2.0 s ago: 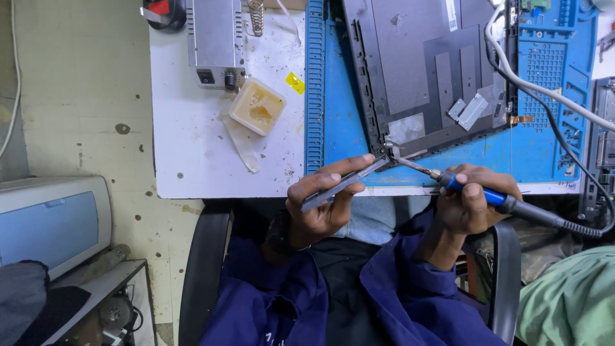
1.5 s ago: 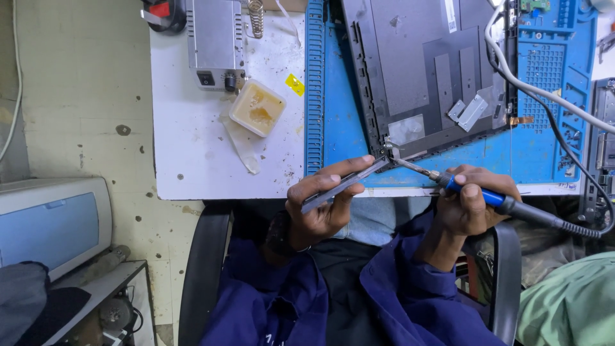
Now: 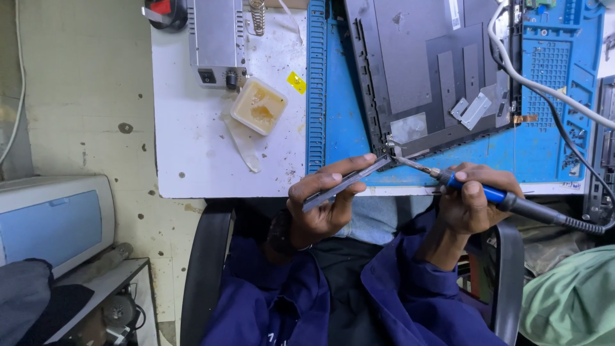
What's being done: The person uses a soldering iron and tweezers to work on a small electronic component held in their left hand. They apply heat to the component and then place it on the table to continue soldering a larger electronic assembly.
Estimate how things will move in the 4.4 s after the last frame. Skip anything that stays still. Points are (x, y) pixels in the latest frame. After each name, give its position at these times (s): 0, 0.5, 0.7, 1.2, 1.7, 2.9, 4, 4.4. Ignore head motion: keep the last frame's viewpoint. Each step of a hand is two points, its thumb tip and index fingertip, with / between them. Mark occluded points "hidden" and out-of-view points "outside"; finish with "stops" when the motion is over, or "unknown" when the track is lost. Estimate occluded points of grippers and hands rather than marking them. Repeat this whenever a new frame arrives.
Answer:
blue-handled soldering iron: (482, 191) (493, 189) (498, 193) (493, 200) (496, 194) (444, 179) (437, 180) (439, 181)
long black plastic strip: (347, 183) (370, 173) (374, 170) (376, 167) (373, 166) (320, 185) (318, 190) (320, 190)
left hand: (365, 191)/(338, 182) (384, 182)/(369, 170) (385, 175)/(374, 164) (385, 170)/(373, 156) (382, 170)/(369, 155) (334, 188)/(310, 181) stops
right hand: (472, 182)/(467, 180) (491, 181)/(486, 182) (492, 183)/(483, 182) (477, 193)/(476, 186) (484, 188)/(486, 182) (427, 174)/(419, 167) (408, 175)/(418, 169) (410, 175)/(421, 170)

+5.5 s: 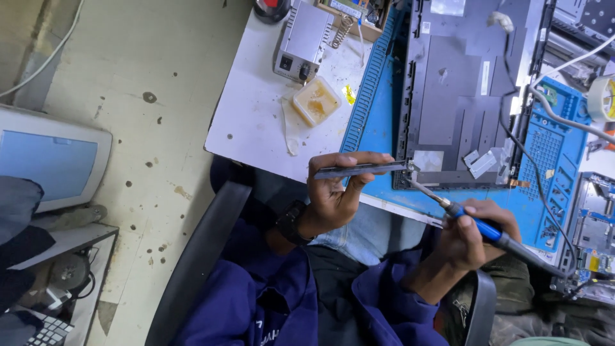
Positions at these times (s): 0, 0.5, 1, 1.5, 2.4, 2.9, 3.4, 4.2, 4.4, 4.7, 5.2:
blue-handled soldering iron: (477, 225) (473, 227) (473, 229) (473, 227) (470, 234) (469, 233) (468, 231) (466, 231) (465, 231) (474, 233) (479, 226)
right hand: (465, 215)/(472, 212) (459, 218)/(465, 217) (457, 218)/(463, 216) (461, 215)/(465, 216) (454, 228)/(461, 225) (453, 227)/(461, 222) (452, 224)/(459, 221) (449, 223)/(457, 222) (449, 223)/(456, 222) (460, 226)/(468, 223) (476, 212)/(472, 217)

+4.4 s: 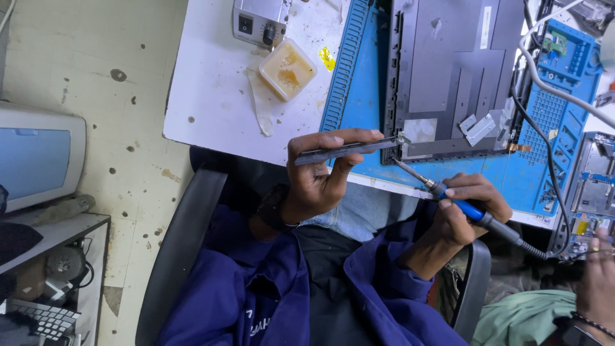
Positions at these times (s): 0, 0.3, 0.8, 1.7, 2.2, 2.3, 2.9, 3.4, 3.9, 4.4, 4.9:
blue-handled soldering iron: (461, 205) (470, 207) (475, 199) stops
right hand: (444, 197)/(451, 195) (456, 200)/(464, 196) (473, 184)/(469, 189) (472, 185)/(466, 190) (471, 185)/(465, 188) (470, 185)/(464, 189) (468, 184)/(463, 188) (469, 184)/(462, 188) (471, 184)/(466, 188) stops

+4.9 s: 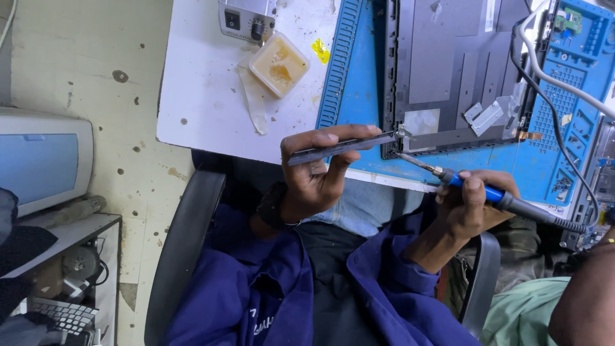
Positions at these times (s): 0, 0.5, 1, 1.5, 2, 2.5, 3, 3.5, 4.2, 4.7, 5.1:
blue-handled soldering iron: (478, 188) (477, 190) (480, 191) (478, 191) (476, 193) (508, 193) (464, 180) (462, 220) (452, 237) (448, 237) (449, 233)
long black plastic strip: (341, 148) (341, 149) (342, 150) (343, 150) (347, 155) (374, 148) (357, 122) stops
left hand: (353, 156)/(336, 143) (357, 157)/(338, 144) (356, 158)/(338, 145) (357, 159)/(339, 146) (366, 160)/(348, 151) (385, 151)/(392, 152) (350, 168)/(388, 129) (427, 223)/(434, 170) (424, 213)/(447, 210) (430, 230)/(455, 202) (430, 219)/(442, 202)
right hand: (476, 176)/(472, 182) (475, 177)/(469, 182) (479, 178)/(474, 184) (476, 179)/(472, 182) (473, 179)/(468, 183) (515, 196)/(504, 186) (463, 183)/(470, 161) (460, 216)/(462, 205) (454, 234)/(448, 226) (446, 233)/(441, 217) (444, 226)/(440, 208)

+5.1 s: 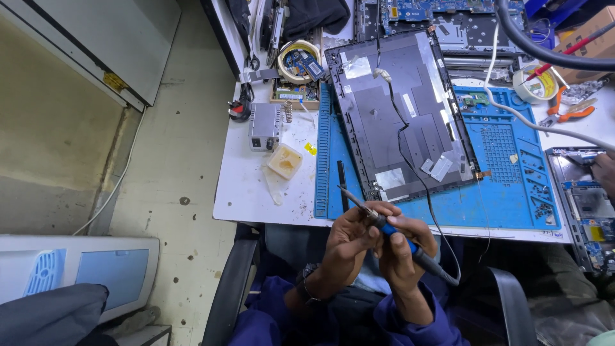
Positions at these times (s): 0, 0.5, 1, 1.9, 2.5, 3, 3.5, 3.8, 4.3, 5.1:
blue-handled soldering iron: (399, 237) (396, 235) (448, 224) stops
left hand: (377, 226)/(388, 217) (378, 224)/(387, 215) (378, 230)/(370, 196) (337, 207)/(335, 205) stops
right hand: (396, 234)/(391, 223) (396, 235)/(385, 220) (438, 223)/(446, 199) (430, 215)/(441, 217) stops

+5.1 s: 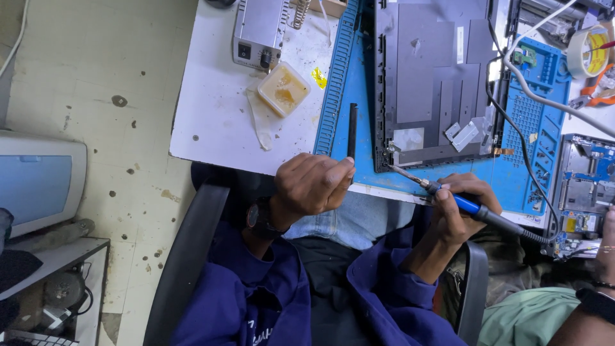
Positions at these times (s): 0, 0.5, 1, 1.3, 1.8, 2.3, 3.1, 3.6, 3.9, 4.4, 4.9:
blue-handled soldering iron: (456, 200) (457, 201) (460, 202) (460, 203) (459, 202) (458, 202) (468, 196) (475, 190) (476, 191) (467, 202) (469, 201)
left hand: (353, 167)/(353, 163) (355, 169)/(354, 164) (355, 167)/(355, 164) (356, 167)/(356, 164) (356, 168)/(355, 165) (354, 170)/(353, 164) (517, 244)/(505, 260) (480, 269)/(472, 258) (424, 263)/(437, 247) (363, 209)/(376, 153) (346, 158)/(373, 130)
right hand: (438, 188)/(450, 193) (441, 188)/(451, 193) (444, 190)/(453, 194) (442, 191)/(451, 194) (440, 191)/(450, 195) (443, 188)/(450, 192) (461, 175)/(467, 182) (490, 185)/(493, 187) (471, 186)/(472, 182) (458, 188)/(459, 190) (458, 186)/(458, 192)

